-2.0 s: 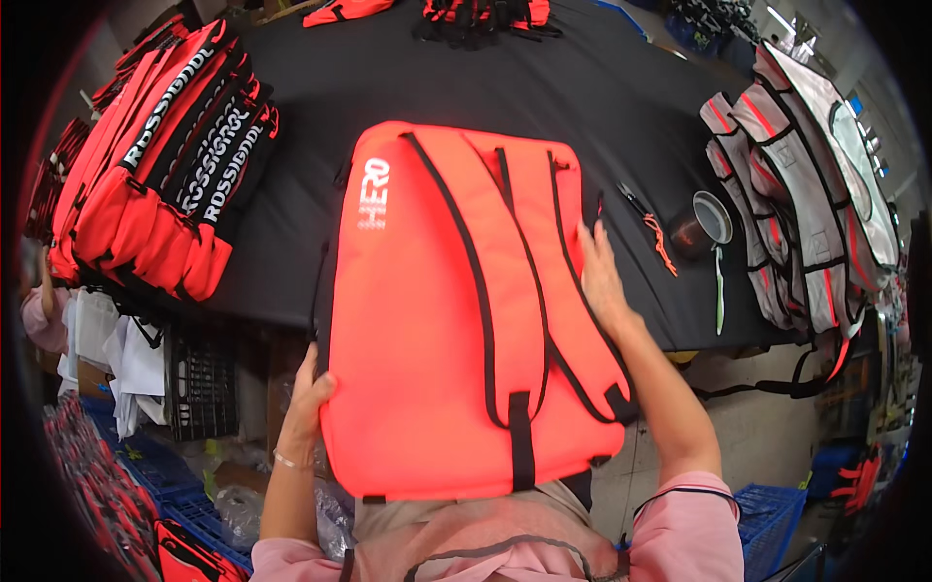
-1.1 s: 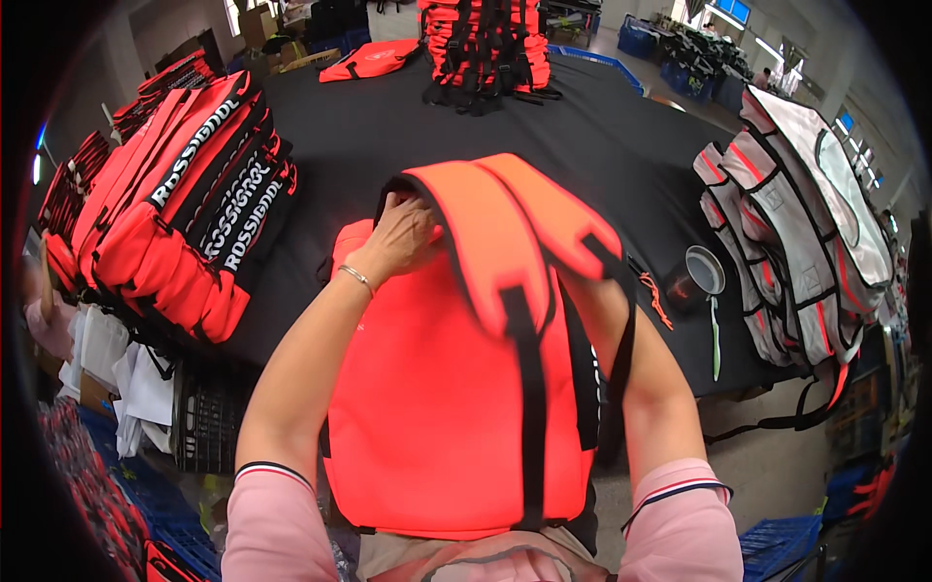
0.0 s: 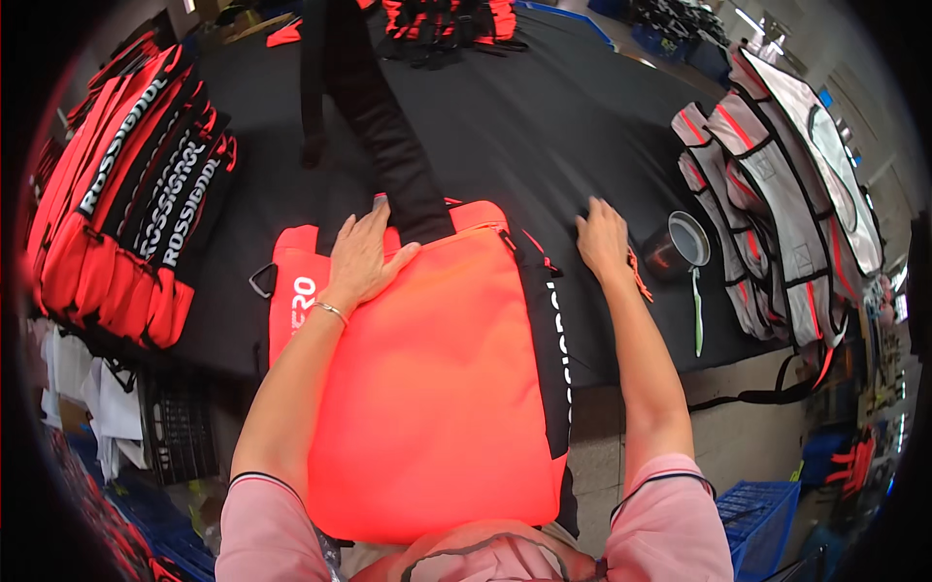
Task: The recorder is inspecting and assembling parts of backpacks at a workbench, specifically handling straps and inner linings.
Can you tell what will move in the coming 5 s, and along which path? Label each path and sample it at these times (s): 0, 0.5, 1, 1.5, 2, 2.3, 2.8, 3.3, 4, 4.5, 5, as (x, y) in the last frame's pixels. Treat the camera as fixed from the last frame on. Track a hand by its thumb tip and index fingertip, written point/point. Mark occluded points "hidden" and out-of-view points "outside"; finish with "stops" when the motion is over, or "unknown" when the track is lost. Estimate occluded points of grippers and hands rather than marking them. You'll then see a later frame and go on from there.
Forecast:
neon orange HERO backpack: (425, 371) (413, 375) (411, 388) (411, 391) (412, 392) (413, 391) (411, 388) (415, 386) stops
thread snips with orange cord: (604, 242) (585, 247) (520, 260) (524, 277) (533, 275) (529, 274) (475, 250) (488, 240) (464, 253) (457, 259) (486, 229)
left hand: (410, 246)/(386, 204) (489, 288)/(473, 245) (480, 323)/(471, 280) (442, 286)/(433, 269) (461, 275)/(455, 275) (447, 276)/(439, 275) (448, 275)/(440, 271) (469, 277)/(464, 273) (451, 269)/(447, 271) (450, 271)/(447, 270) (535, 422)/(511, 418)
right hand: (579, 219)/(594, 198) (584, 254)/(591, 244) (519, 259)/(530, 259) (523, 266)/(534, 264) (520, 271)/(529, 263) (520, 272)/(529, 261) (491, 253)/(500, 235) (496, 245)/(506, 233) (484, 261)/(491, 248) (480, 264)/(487, 251) (473, 212)/(487, 215)

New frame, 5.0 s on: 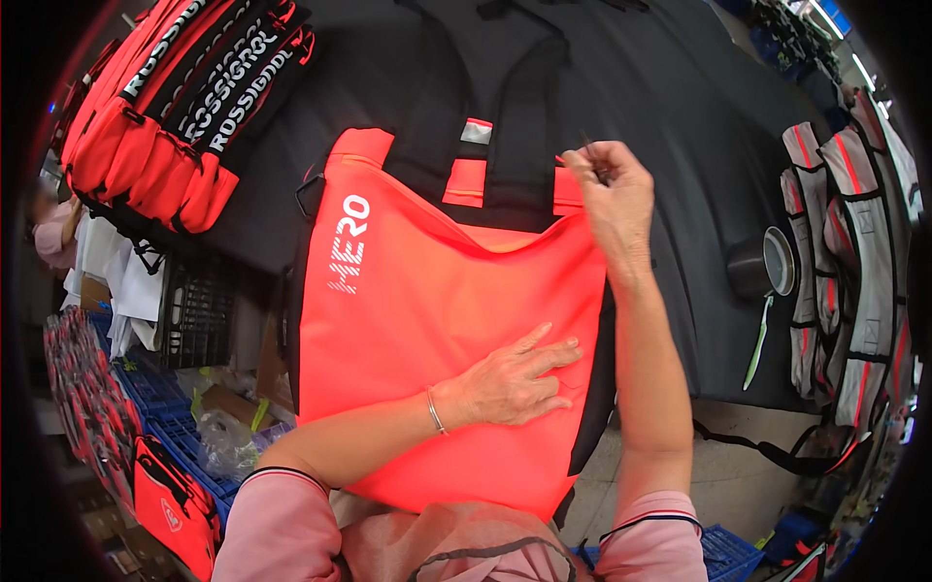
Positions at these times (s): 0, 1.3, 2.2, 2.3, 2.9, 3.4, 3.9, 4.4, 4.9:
neon orange HERO backpack: (451, 320) (453, 318) (456, 319) (454, 319) (457, 320) (456, 319) (462, 326) (474, 333) (457, 346)
thread snips with orange cord: (596, 166) (562, 204) (535, 214) (528, 216) (519, 217) (541, 181) (488, 253) (440, 309) (450, 322)
left hand: (566, 403)/(543, 390) (476, 206)/(474, 199) (490, 204)/(484, 205) (486, 202)/(482, 203) (489, 206)/(484, 205) (528, 405)/(552, 359) (428, 152)/(411, 109) (398, 211)/(379, 154) (364, 252)/(373, 213)
right hand: (567, 153)/(581, 162) (532, 203)/(570, 181) (529, 219)/(552, 213) (522, 219)/(542, 214) (518, 217)/(535, 215) (520, 177)/(536, 169) (478, 243)/(483, 233) (444, 286)/(450, 255) (425, 290)/(437, 265)

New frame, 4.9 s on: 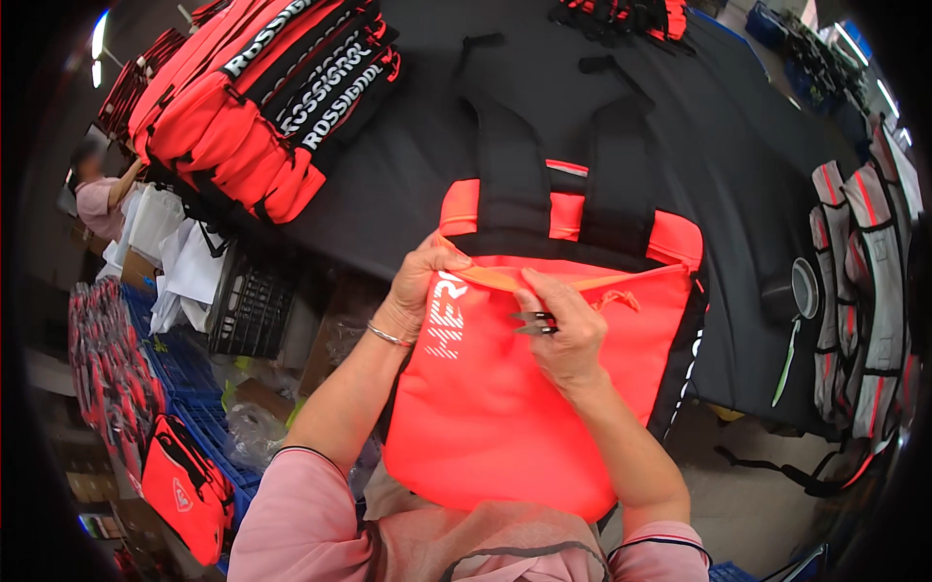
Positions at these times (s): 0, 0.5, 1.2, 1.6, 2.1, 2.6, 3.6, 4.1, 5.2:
thread snips with orange cord: (537, 323) (548, 250) (575, 224) (528, 242) (519, 247) (550, 249) (594, 310) (599, 258) (709, 246)
left hand: (461, 258)/(468, 225) (483, 265)/(492, 221) (492, 264)/(506, 217) (493, 265)/(506, 221) (492, 276)/(511, 227) (498, 280)/(516, 225) (471, 270)/(505, 253) (469, 276)/(498, 253) (478, 196)/(457, 184)
right hand: (517, 294)/(531, 273) (532, 242)/(534, 227) (567, 227)/(582, 210) (529, 251)/(546, 233) (527, 251)/(548, 246) (533, 262)/(527, 212) (586, 315)/(587, 276) (585, 267)/(607, 245) (688, 227)/(698, 227)

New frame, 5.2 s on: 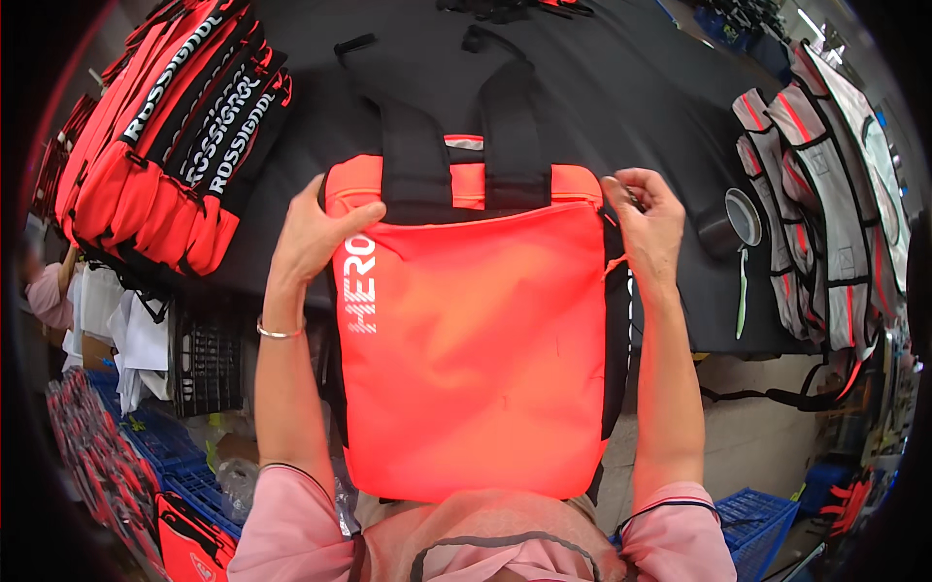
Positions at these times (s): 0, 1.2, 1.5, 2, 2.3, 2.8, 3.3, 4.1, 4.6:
neon orange HERO backpack: (473, 323) (482, 322) (477, 317) (475, 315) (472, 310) (472, 333) (453, 341) (458, 345) (460, 347)
thread snips with orange cord: (631, 195) (566, 197) (570, 201) (573, 155) (557, 106) (552, 238) (592, 335) (561, 379) (543, 421)
left hand: (378, 200)/(359, 193) (572, 467)/(601, 431) (540, 426)/(554, 373) (511, 471)/(533, 466) (424, 245)/(434, 219) (448, 40)/(425, 55) (529, 374)/(542, 342) (509, 417)/(509, 395) (507, 420)/(512, 402)
right hand: (603, 181)/(615, 179) (571, 203)/(578, 186) (575, 205)/(579, 187) (564, 151)/(571, 159) (535, 113)/(540, 123) (525, 227)/(524, 215) (572, 324)/(576, 327) (554, 384)/(555, 358) (539, 425)/(557, 416)

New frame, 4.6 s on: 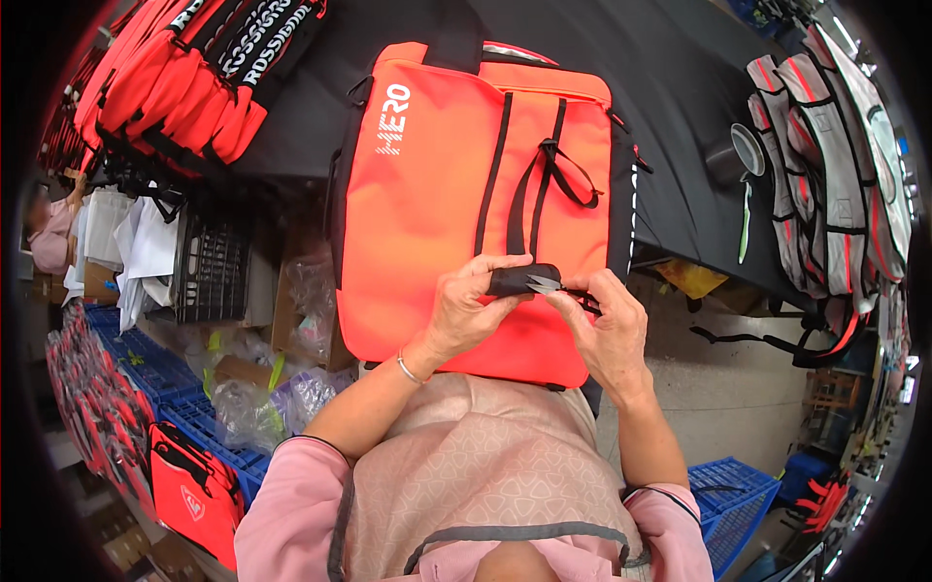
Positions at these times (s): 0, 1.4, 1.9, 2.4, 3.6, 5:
thread snips with orange cord: (561, 291) (510, 313) (531, 294) (524, 293) (600, 391) (565, 371)
left hand: (523, 294)/(530, 272) (519, 314)/(521, 303) (512, 315)/(525, 291) (518, 319)/(528, 281) (532, 358)/(535, 347) (522, 342)/(529, 345)
right hand: (557, 295)/(574, 287) (530, 310)/(523, 297) (537, 308)/(546, 278) (526, 302)/(535, 283) (574, 402)/(576, 400) (566, 370)/(565, 341)

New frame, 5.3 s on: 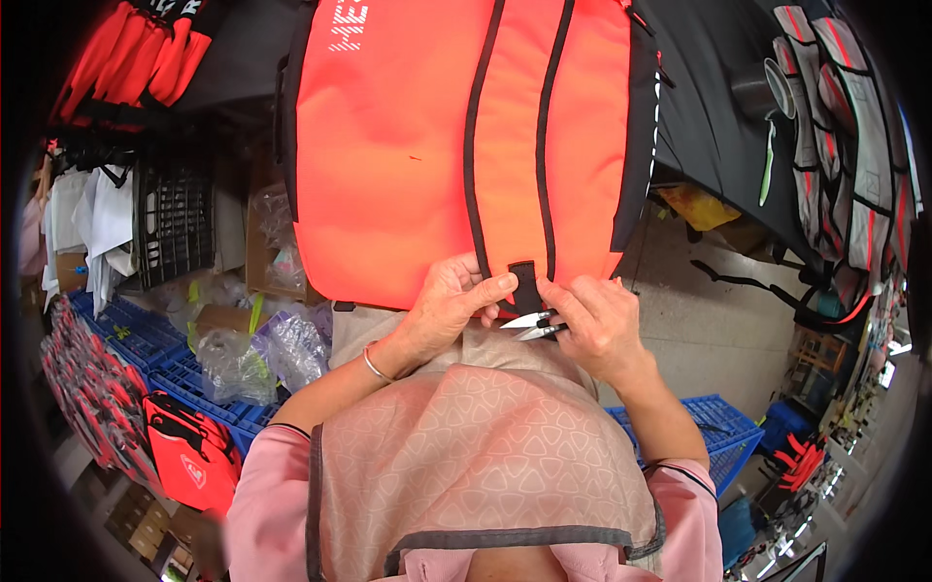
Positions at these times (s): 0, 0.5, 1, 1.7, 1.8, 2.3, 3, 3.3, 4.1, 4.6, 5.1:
thread snips with orange cord: (536, 324) (576, 292) (573, 287) (554, 285) (557, 286) (574, 284) (572, 276) (560, 282) (583, 295) (551, 302) (553, 336)
left hand: (512, 274)/(520, 275) (518, 281)/(519, 278) (516, 270)/(519, 233) (515, 271)/(513, 224) (517, 269)/(515, 227) (515, 270)/(518, 227) (520, 269)/(519, 233) (519, 269)/(516, 230) (509, 258)/(510, 237) (514, 265)/(513, 241) (505, 251)/(514, 237)
right hand: (562, 308)/(549, 288) (553, 299)/(556, 278) (565, 305)/(588, 281) (561, 300)/(576, 278) (561, 298)/(578, 278) (570, 296)/(588, 278) (570, 282)/(592, 276) (564, 296)/(583, 280) (559, 308)/(593, 280) (552, 296)/(549, 279) (534, 341)/(549, 291)

